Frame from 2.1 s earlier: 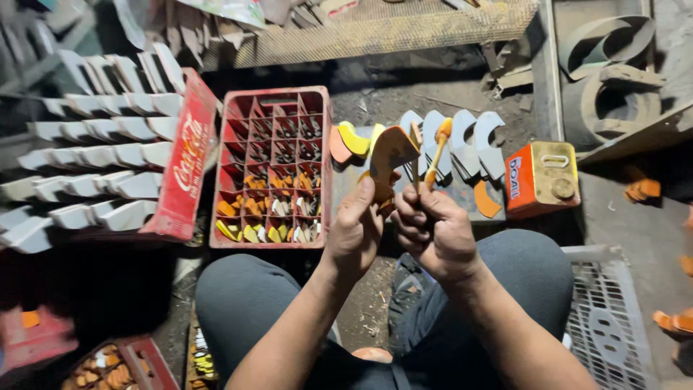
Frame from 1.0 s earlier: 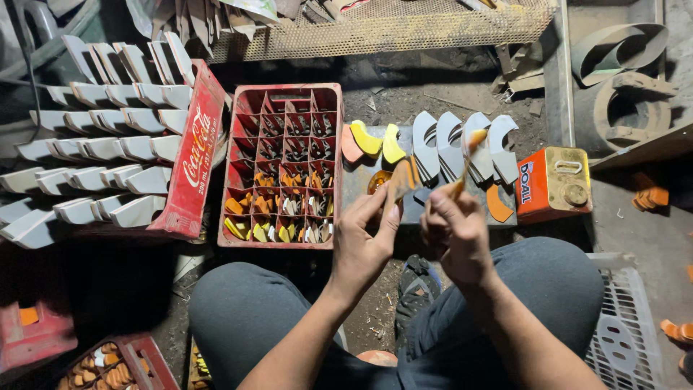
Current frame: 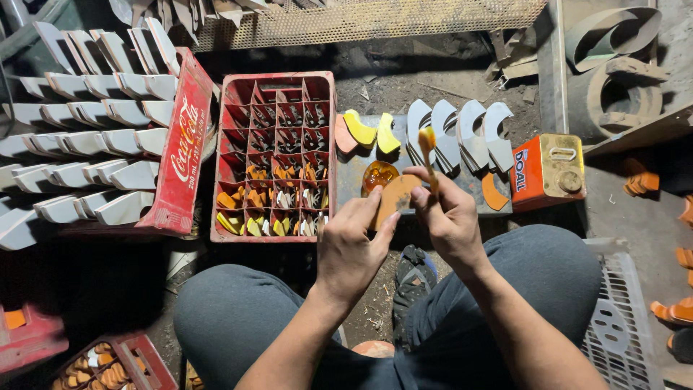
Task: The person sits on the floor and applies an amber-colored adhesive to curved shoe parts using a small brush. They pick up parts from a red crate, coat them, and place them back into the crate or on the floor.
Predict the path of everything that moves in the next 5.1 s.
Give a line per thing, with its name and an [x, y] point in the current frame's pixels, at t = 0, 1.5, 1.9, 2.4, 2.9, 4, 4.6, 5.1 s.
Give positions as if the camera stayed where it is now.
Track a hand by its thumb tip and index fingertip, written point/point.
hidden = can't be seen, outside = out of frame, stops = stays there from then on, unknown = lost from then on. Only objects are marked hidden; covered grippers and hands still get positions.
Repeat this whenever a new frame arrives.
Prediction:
orange toothbrush used as glue brush: [432, 177] [454, 178] [458, 172] [453, 173] [453, 172] [451, 172] [445, 171] [449, 166]
stack of curved orange shoe pieces: [394, 195] [401, 205] [400, 205] [398, 207] [397, 206] [398, 201] [399, 201] [410, 199]
left hand: [396, 218]/[380, 188] [374, 221]/[384, 217] [375, 217]/[386, 219] [371, 219]/[379, 218] [370, 218]/[379, 217] [383, 220]/[393, 215] [378, 219]/[393, 227] [397, 229]/[394, 191]
right hand: [415, 189]/[407, 173] [432, 196]/[419, 177] [433, 193]/[419, 177] [435, 193]/[422, 196] [434, 193]/[424, 198] [431, 194]/[423, 200] [435, 192]/[427, 200] [430, 190]/[420, 182]

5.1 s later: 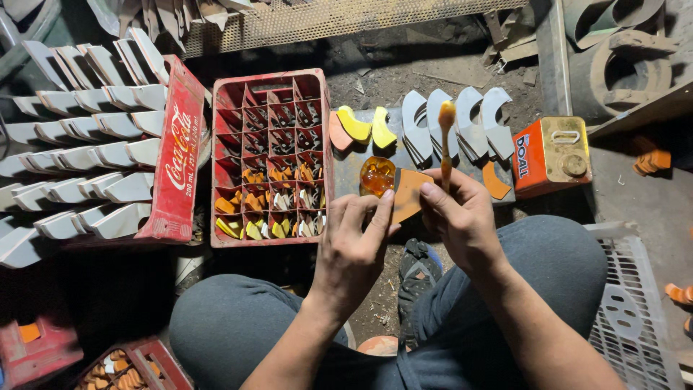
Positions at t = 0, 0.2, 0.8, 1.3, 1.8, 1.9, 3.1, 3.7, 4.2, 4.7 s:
orange toothbrush used as glue brush: [446, 160] [449, 161] [458, 159] [457, 160] [461, 161] [461, 161] [439, 162] [403, 184] [398, 184] [395, 180]
stack of curved orange shoe pieces: [407, 196] [407, 196] [411, 200] [411, 202] [412, 204] [411, 204] [402, 196] [339, 155] [352, 163] [352, 163]
left hand: [395, 227]/[391, 190] [396, 229]/[384, 194] [387, 235]/[371, 191] [388, 236]/[363, 182] [390, 235]/[370, 214] [389, 233]/[369, 208] [394, 224]/[380, 201] [344, 183]/[356, 182] [354, 189]/[364, 190] [354, 190]/[361, 188]
right hand: [428, 186]/[418, 178] [430, 188]/[424, 180] [436, 186]/[430, 178] [435, 189]/[429, 179] [437, 191]/[432, 177] [435, 190]/[431, 177] [427, 178]/[420, 181] [411, 190]/[412, 182] [405, 185]/[406, 181] [403, 186]/[401, 180]

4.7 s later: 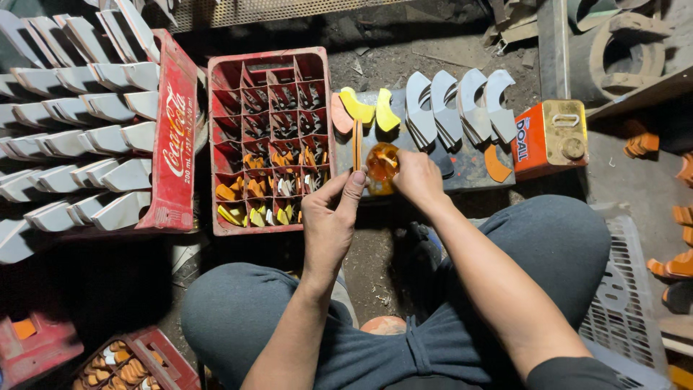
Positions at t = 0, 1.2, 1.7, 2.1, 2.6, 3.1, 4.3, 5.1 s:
orange toothbrush used as glue brush: [394, 165] [422, 144] [422, 150] [505, 98] [415, 166] [407, 170] [414, 168] [423, 153]
stack of curved orange shoe pieces: [357, 147] [349, 139] [338, 141] [339, 143] [360, 148] [358, 150] [349, 143] [349, 144]
left hand: [360, 176]/[366, 174] [352, 168]/[362, 164] [334, 162]/[352, 159] [332, 162]/[351, 161] [339, 168]/[368, 170] [337, 171]/[363, 174] [334, 170]/[358, 179] [334, 171]/[361, 172]
right hand: [403, 170]/[400, 164] [433, 161]/[433, 154] [433, 169]/[432, 156] [517, 129]/[523, 108] [435, 189]/[435, 170] [431, 184]/[427, 169] [432, 181]/[430, 168] [440, 174]/[437, 157]

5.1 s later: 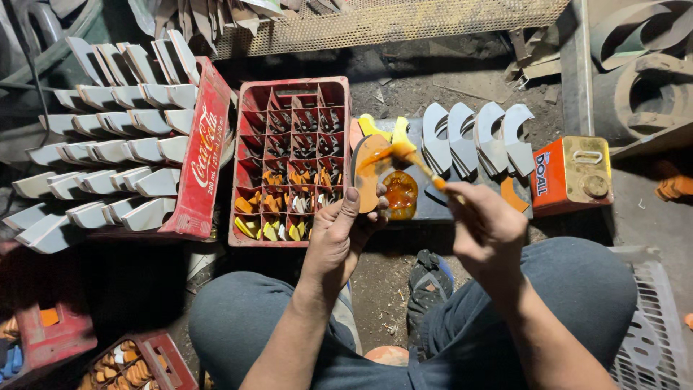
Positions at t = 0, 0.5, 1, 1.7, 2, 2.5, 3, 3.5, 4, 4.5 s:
orange toothbrush used as glue brush: [437, 181] [416, 198] [427, 184] [431, 182] [417, 194] [424, 192] [410, 202] [424, 186] [420, 190] [409, 202]
left hand: [351, 192]/[377, 196] [358, 198]/[384, 203] [364, 196]/[386, 209] [359, 196]/[385, 201] [355, 193]/[381, 199] [351, 191]/[377, 204] [352, 197]/[379, 205] [357, 195]/[382, 208] [353, 197]/[376, 199] [351, 196]/[377, 204]
right hand: [453, 202]/[451, 186] [437, 208]/[433, 196] [442, 202]/[442, 187] [445, 204]/[444, 188] [435, 210]/[433, 194] [436, 209]/[437, 197] [431, 211]/[432, 203] [436, 201]/[437, 193] [430, 210]/[432, 200] [425, 215]/[426, 207]

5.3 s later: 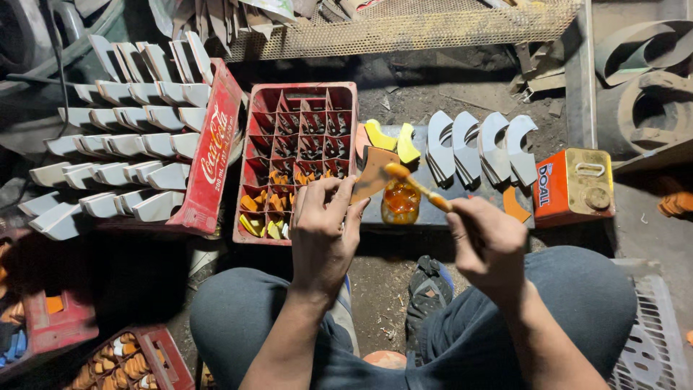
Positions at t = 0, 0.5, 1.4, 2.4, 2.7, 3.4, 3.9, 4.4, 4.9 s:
orange toothbrush used as glue brush: [435, 198] [415, 210] [432, 192] [432, 191] [419, 200] [416, 205] [423, 194] [426, 194] [405, 212]
right hand: [455, 211]/[456, 206] [435, 219]/[436, 212] [444, 208]/[445, 203] [443, 207]/[445, 202] [432, 214]/[433, 209] [432, 218]/[433, 213] [437, 210]/[438, 205] [436, 211]/[437, 205] [422, 223]/[422, 217]

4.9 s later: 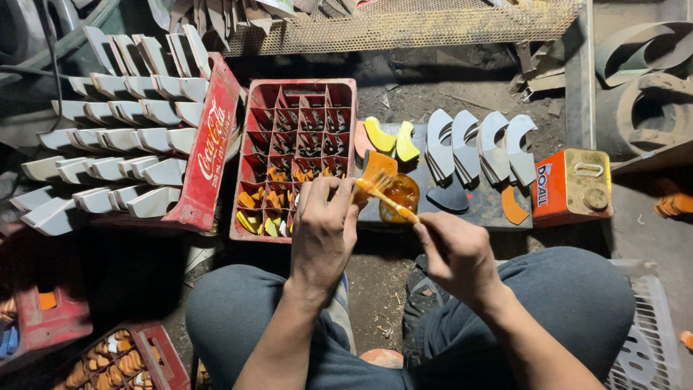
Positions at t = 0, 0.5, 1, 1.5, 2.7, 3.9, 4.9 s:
orange toothbrush used as glue brush: [404, 211] [414, 198] [427, 193] [482, 164] [461, 193] [393, 217] [393, 216]
stack of curved orange shoe pieces: [374, 177] [375, 179] [371, 177] [384, 182] [398, 207] [362, 185] [362, 184]
left hand: [356, 206]/[353, 178] [362, 207]/[356, 180] [356, 205]/[353, 176] [365, 207]/[362, 178] [383, 244]/[367, 154] [356, 209]/[348, 178] [355, 206]/[348, 177]
right hand: [421, 222]/[421, 216] [426, 213]/[426, 208] [438, 210]/[441, 205] [500, 182]/[502, 174] [438, 222]/[433, 229] [403, 224]/[410, 230] [406, 220]/[412, 225]

